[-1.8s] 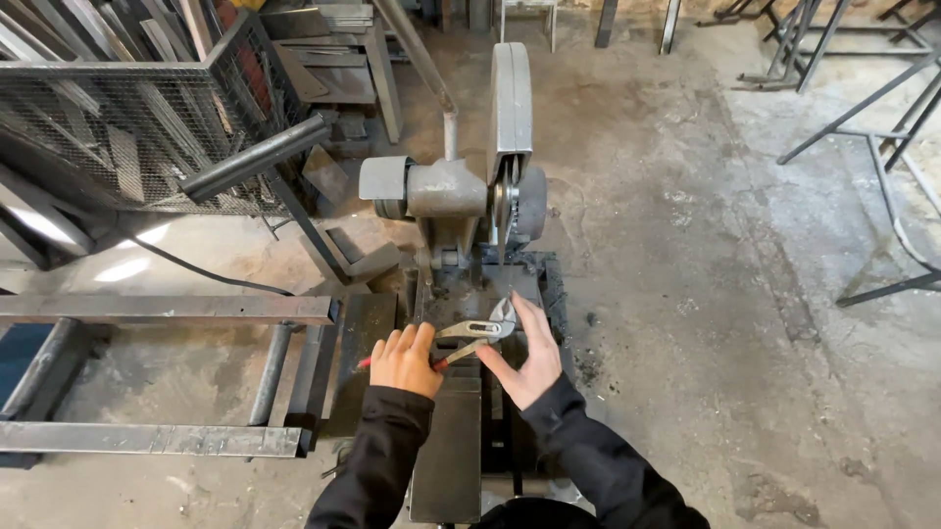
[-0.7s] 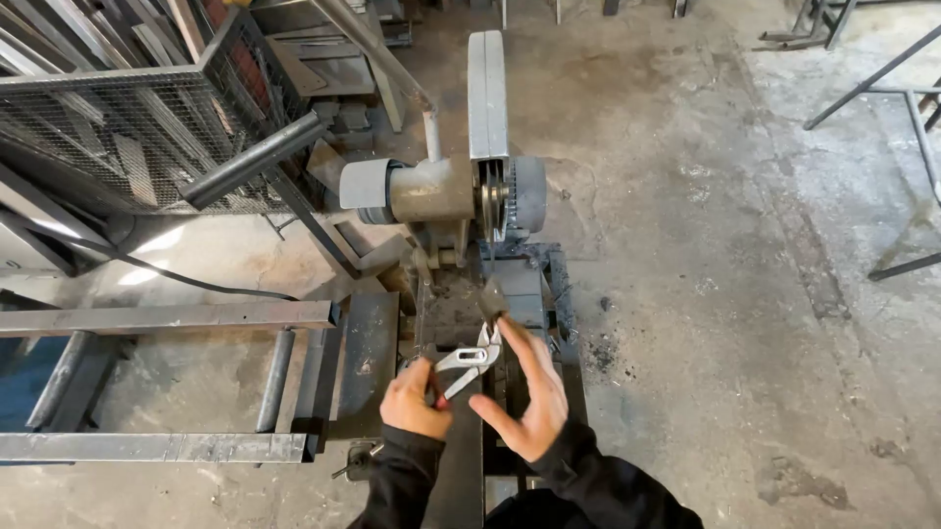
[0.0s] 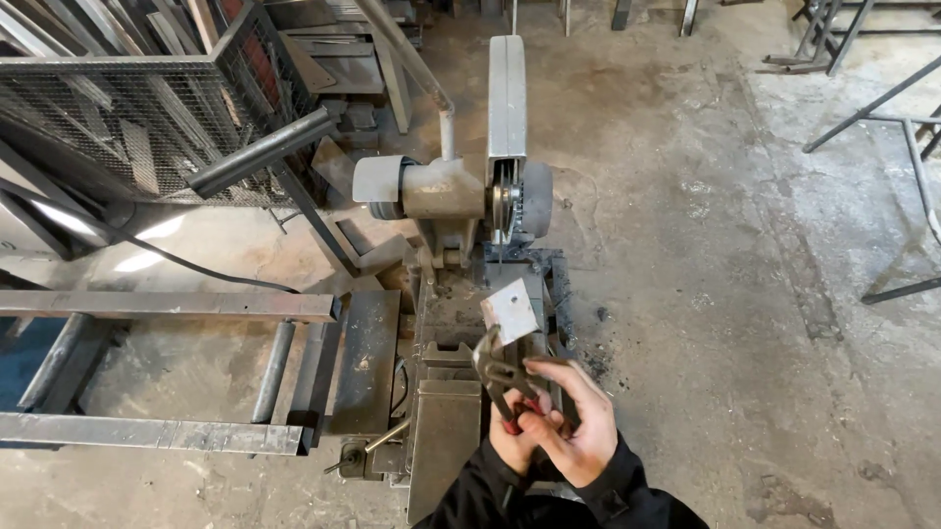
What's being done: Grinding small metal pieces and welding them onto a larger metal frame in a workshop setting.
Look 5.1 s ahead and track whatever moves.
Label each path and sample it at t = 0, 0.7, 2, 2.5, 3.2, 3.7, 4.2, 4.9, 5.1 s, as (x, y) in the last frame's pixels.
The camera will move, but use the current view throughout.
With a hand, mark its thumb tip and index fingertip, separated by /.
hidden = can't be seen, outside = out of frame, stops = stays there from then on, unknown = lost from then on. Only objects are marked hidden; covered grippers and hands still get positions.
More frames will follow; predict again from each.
red-handled groove-joint pliers: (503, 382) (524, 349) (532, 331) (531, 328) (531, 331) (519, 325) (563, 378) (595, 396) (600, 401)
square metal plate with a hole: (509, 312) (505, 292) (508, 287) (502, 282) (499, 284) (489, 286) (546, 318) (593, 335) (594, 343)
left hand: (557, 437)/(548, 424) (639, 388)/(638, 387) (531, 331)/(538, 341) (532, 333)/(539, 334) (526, 335)/(536, 346) (519, 332)/(526, 354) (573, 402)/(574, 387) (605, 427)/(590, 388) (617, 443)/(597, 389)
right hand: (519, 416)/(530, 365) (523, 395)/(536, 314) (547, 358)/(560, 321) (549, 359)/(556, 316) (540, 359)/(555, 324) (532, 355)/(546, 321) (580, 398)/(578, 367) (592, 413)/(592, 378) (587, 424)/(596, 408)

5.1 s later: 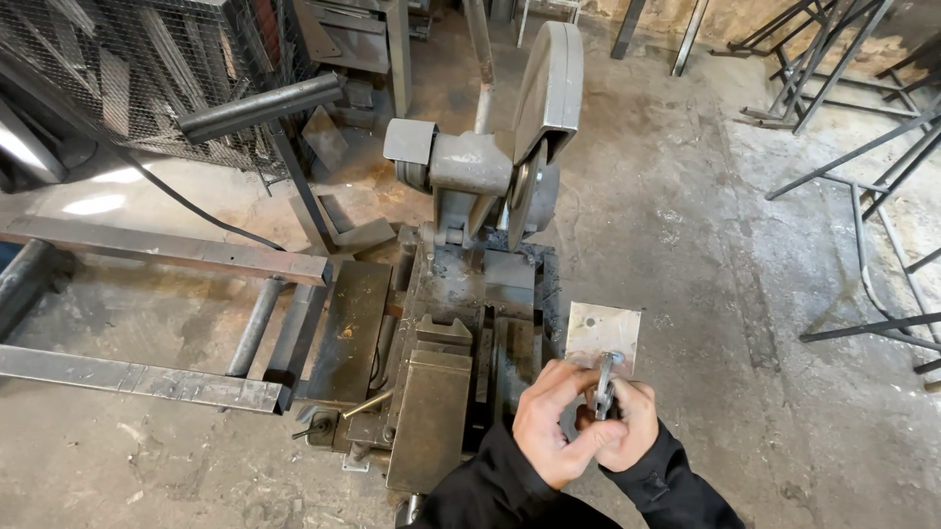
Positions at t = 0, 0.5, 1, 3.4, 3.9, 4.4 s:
red-handled groove-joint pliers: (603, 394) (607, 401) (575, 393) hidden hidden outside
square metal plate with a hole: (603, 338) (606, 343) (555, 344) hidden hidden outside
left hand: (629, 430)/(609, 380) (624, 439)/(615, 390) (602, 425)/(581, 380) unknown

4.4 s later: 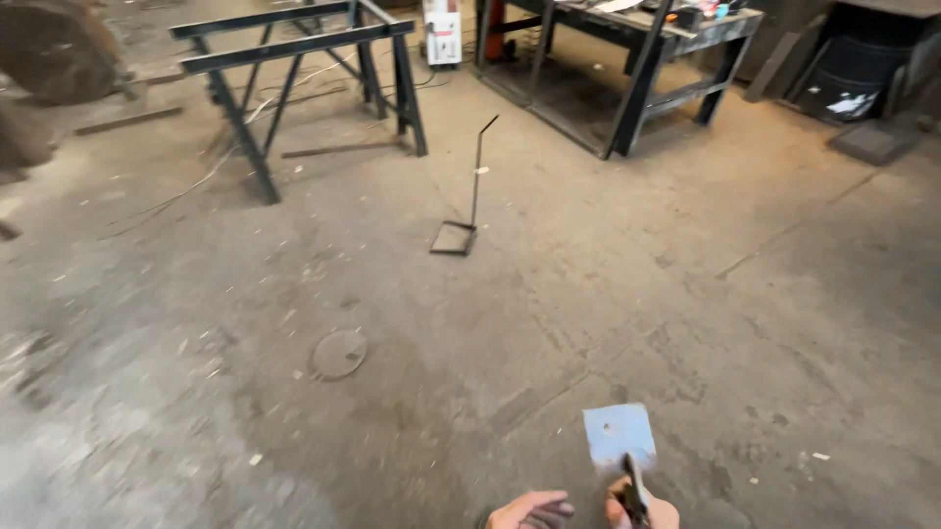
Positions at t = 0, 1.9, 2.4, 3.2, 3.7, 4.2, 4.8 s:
red-handled groove-joint pliers: (634, 497) (515, 107) (455, 82) (359, 43) (343, 42) (346, 44) (340, 38)
square metal plate with a hole: (619, 436) (498, 94) (437, 71) (337, 34) (321, 37) (326, 42) (320, 33)
blue welding torch: hidden outside outside outside (290, 34) outside outside
left hand: (547, 518)/(561, 500) (511, 87)/(510, 84) (459, 24)/(457, 23) (374, 38)/(371, 41) (346, 33)/(349, 40) stops
right hand: (624, 495)/(614, 498) (515, 104)/(507, 104) unknown

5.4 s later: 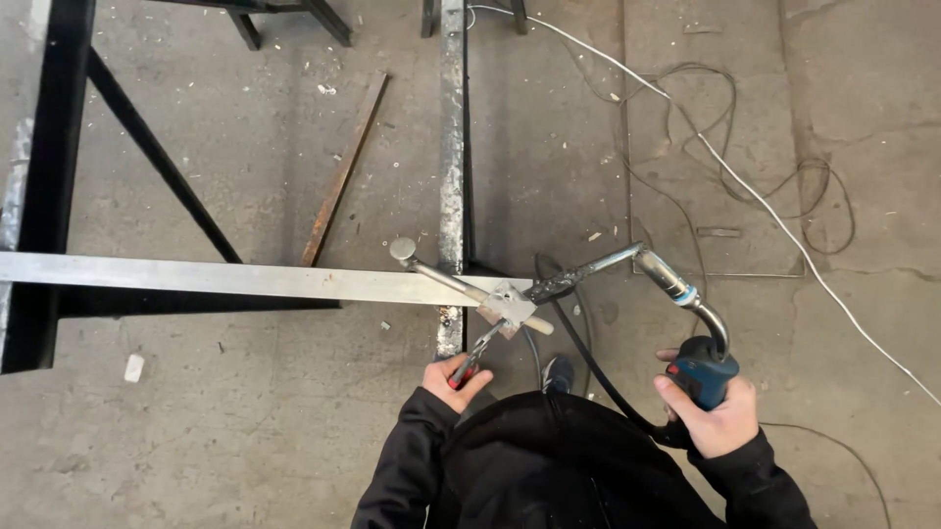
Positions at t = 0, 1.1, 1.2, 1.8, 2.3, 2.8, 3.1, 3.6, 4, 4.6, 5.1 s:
red-handled groove-joint pliers: (470, 360) (487, 350) (487, 346) (489, 345) stops
square metal plate with a hole: (507, 309) (519, 297) (516, 292) (517, 290) (515, 289) (514, 291) (515, 292) (513, 291) (516, 292) (520, 291) (519, 282)
blue welding torch: (701, 373) (671, 356) (670, 355) (669, 355) (664, 356) (662, 354) (661, 353) (658, 357) (660, 360) (658, 355) (649, 345)
left hand: (487, 375)/(474, 380) (504, 359)/(490, 370) stops
right hand: (666, 385)/(671, 374) (645, 374)/(650, 368) (644, 374)/(650, 366) (643, 375)/(649, 370) (638, 374)/(644, 371) (637, 372)/(644, 367) (637, 371)/(642, 364) (633, 373)/(639, 365) (634, 375)/(641, 367) (634, 365)/(649, 382) (635, 357)/(656, 374)

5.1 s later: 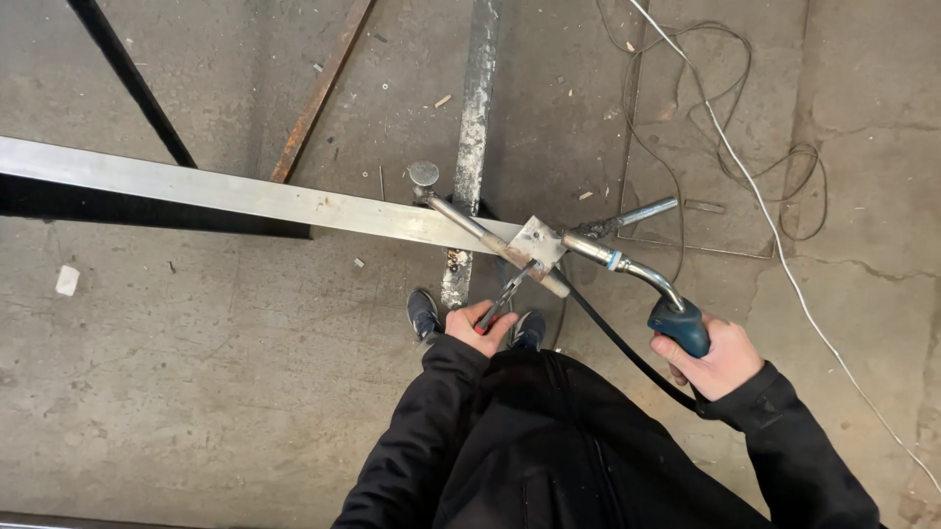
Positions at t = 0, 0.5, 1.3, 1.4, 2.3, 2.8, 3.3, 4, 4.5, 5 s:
red-handled groove-joint pliers: (498, 303) (498, 315) (454, 310) (445, 307) (284, 152) (376, 104) (401, 148) (360, 206) (283, 118) (262, 98)
square metal plate with a hole: (537, 247) (532, 265) (482, 260) (471, 255) (329, 92) (433, 69) (466, 120) (382, 123) (414, 141) (311, 87)
blue welding torch: (679, 326) (683, 319) (683, 316) (682, 310) (405, 106) (414, 95) stops
small wooden-handled hammer: (485, 237) (485, 237) (485, 237) (485, 237) (485, 237) (582, 209) (325, 104) stops
left hand: (513, 319)/(492, 328) (515, 327)/(494, 335) (483, 320)/(468, 333) (477, 317)/(464, 330) (354, 214)/(341, 221) (394, 194)/(384, 181) (395, 201)/(386, 193) (367, 257)/(370, 210) (307, 184)/(301, 135) (302, 189)/(298, 125)
right hand: (652, 338)/(671, 357) (649, 328)/(675, 353) (649, 316)/(651, 341) (644, 311)/(638, 324) (395, 186)/(396, 152) (576, 219)/(586, 205) (622, 191)/(632, 167) (455, 170)/(455, 163) (470, 170)/(473, 152) (592, 196)/(604, 184)

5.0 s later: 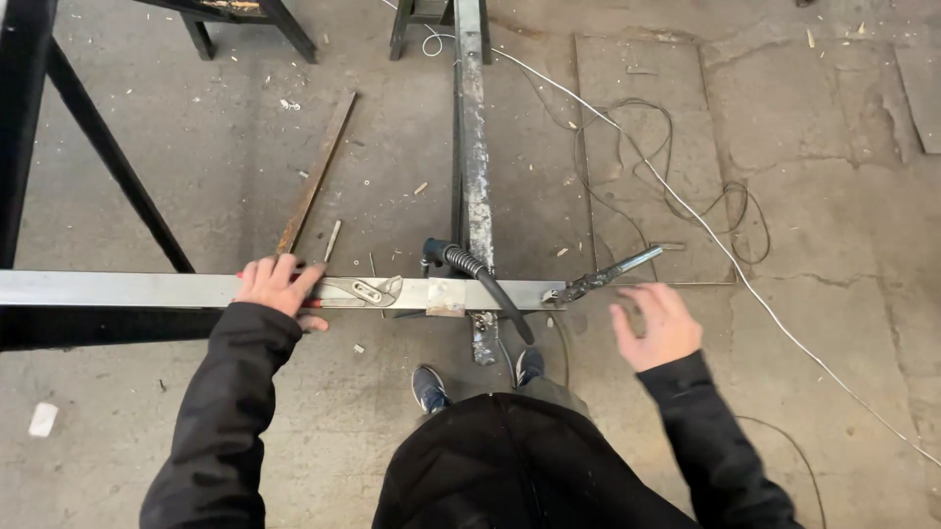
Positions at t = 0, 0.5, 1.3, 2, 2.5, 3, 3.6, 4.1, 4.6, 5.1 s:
red-handled groove-joint pliers: (335, 292) (297, 305) (297, 305) (297, 305) (297, 305) (297, 305) hidden hidden hidden hidden
small crank-shaped metal rod: hidden hidden hidden (496, 331) (489, 384) outside outside outside outside outside
short square metal tube piece: hidden hidden (460, 294) (471, 324) (451, 371) outside outside outside outside outside
left hand: (328, 330)/(321, 272) (489, 316)/(475, 300) (473, 296)/(465, 289) (475, 331)/(469, 326) (461, 392)/(455, 376) outside outside outside outside outside
right hand: (611, 308)/(620, 296) (578, 295)/(569, 253) (557, 295)/(563, 276) (553, 292)/(561, 268) (517, 406)/(496, 366) outside outside outside outside outside

